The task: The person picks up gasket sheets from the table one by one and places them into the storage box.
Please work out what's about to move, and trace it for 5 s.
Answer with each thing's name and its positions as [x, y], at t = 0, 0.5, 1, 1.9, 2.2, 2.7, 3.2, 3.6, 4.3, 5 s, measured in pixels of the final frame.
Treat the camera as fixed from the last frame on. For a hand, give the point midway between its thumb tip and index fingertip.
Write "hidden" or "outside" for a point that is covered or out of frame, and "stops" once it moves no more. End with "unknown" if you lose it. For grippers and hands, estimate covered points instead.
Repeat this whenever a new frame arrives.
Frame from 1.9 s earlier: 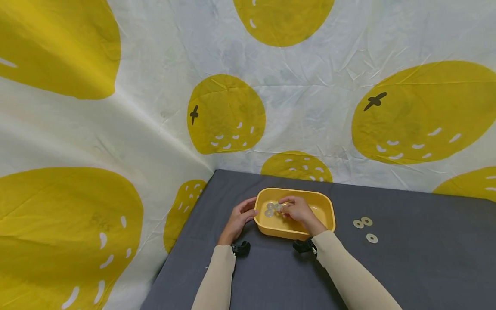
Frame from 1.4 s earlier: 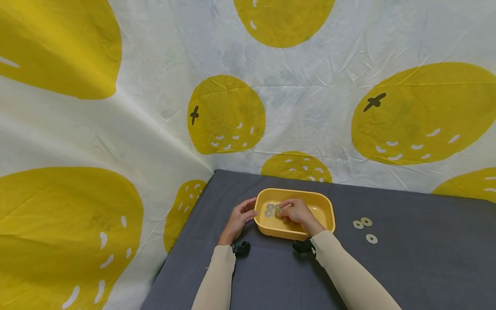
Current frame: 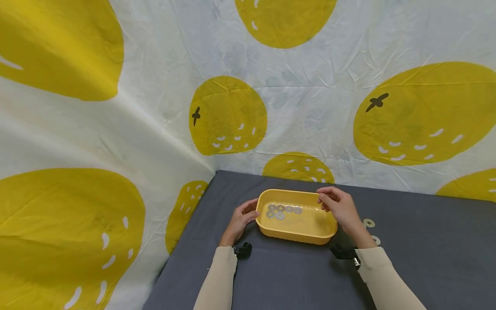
round metal gasket: [376, 240] [376, 240] [376, 240] [374, 239] [374, 240] [374, 239] [373, 235] [371, 227] [367, 223] [360, 216]
right hand: [324, 194] [370, 211] [379, 225] [381, 241] [381, 242] [380, 242] [378, 235] [377, 229] [376, 224] [367, 217]

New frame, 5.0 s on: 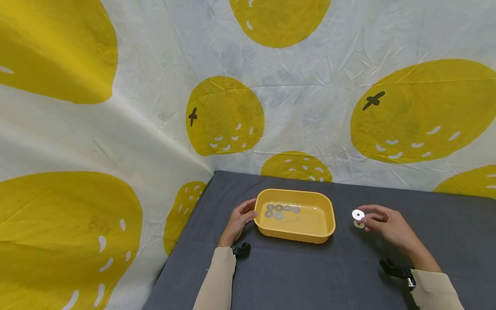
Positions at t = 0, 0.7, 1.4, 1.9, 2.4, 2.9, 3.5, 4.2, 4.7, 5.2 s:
round metal gasket: [358, 214] [344, 211] [324, 205] [310, 200] [297, 200] [289, 201] [288, 205] [288, 211] [286, 218] [286, 218]
right hand: [365, 215] [351, 212] [331, 205] [318, 200] [304, 200] [296, 201] [295, 204] [296, 211] [296, 215] [296, 205]

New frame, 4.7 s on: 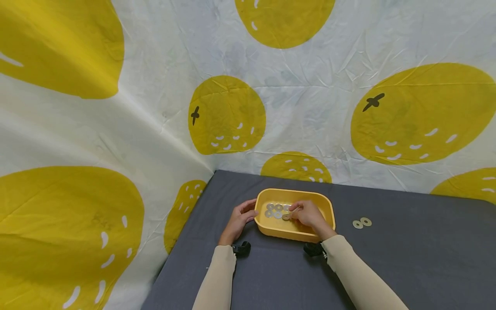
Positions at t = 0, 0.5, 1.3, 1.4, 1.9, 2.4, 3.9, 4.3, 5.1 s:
right hand: [296, 214] [297, 204] [356, 198] [362, 201] [372, 211] [375, 219] stops

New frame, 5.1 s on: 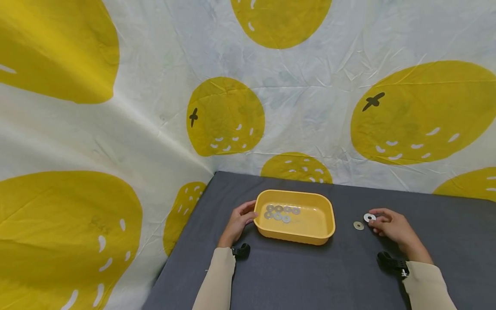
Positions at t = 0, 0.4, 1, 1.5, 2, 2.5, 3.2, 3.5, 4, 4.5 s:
round metal gasket: [370, 218] [369, 213] [364, 206] [353, 204] [343, 203] [329, 203] [315, 205] [310, 205] [295, 201] [282, 201]
right hand: [376, 219] [375, 215] [371, 208] [361, 205] [350, 203] [338, 203] [324, 205] [318, 205] [303, 202] [291, 202]

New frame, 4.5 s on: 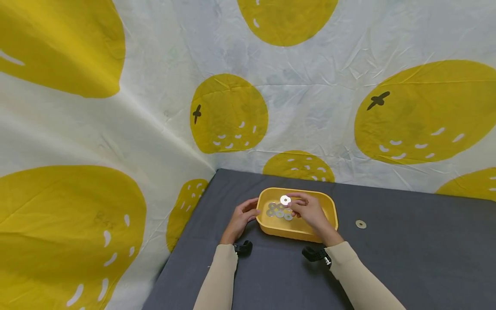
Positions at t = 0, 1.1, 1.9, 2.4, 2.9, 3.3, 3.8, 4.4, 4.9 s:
round metal gasket: [285, 200] [274, 206] [273, 218] [268, 220] stops
right hand: [294, 200] [280, 205] [279, 217] [279, 206] [320, 185] [360, 193] [369, 212] [366, 222] [366, 224]

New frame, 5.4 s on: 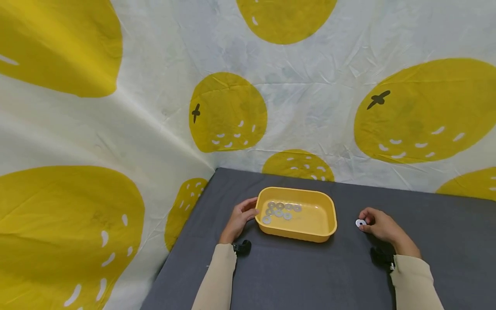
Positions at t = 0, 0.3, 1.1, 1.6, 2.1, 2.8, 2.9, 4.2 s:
round metal gasket: [361, 223] [360, 223] [358, 217] [356, 207] [349, 203] [338, 196] [336, 196] [303, 203]
right hand: [366, 225] [366, 225] [366, 218] [363, 208] [357, 203] [346, 197] [343, 196] [311, 203]

